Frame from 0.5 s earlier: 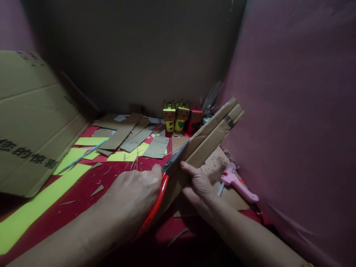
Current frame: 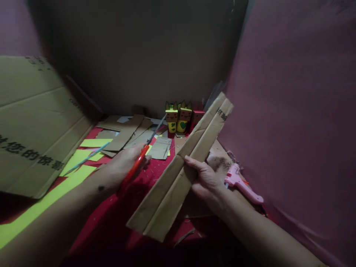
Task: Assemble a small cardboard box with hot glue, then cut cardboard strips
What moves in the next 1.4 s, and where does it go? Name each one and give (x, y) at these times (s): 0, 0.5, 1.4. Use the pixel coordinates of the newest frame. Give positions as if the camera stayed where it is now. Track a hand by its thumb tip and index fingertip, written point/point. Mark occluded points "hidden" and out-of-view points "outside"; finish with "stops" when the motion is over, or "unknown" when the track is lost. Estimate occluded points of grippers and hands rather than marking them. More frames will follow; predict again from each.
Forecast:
red-handled scissors: (162, 164) (155, 155) (156, 158)
right hand: (184, 158)/(184, 154) (181, 156)/(176, 154) (176, 168)/(167, 156)

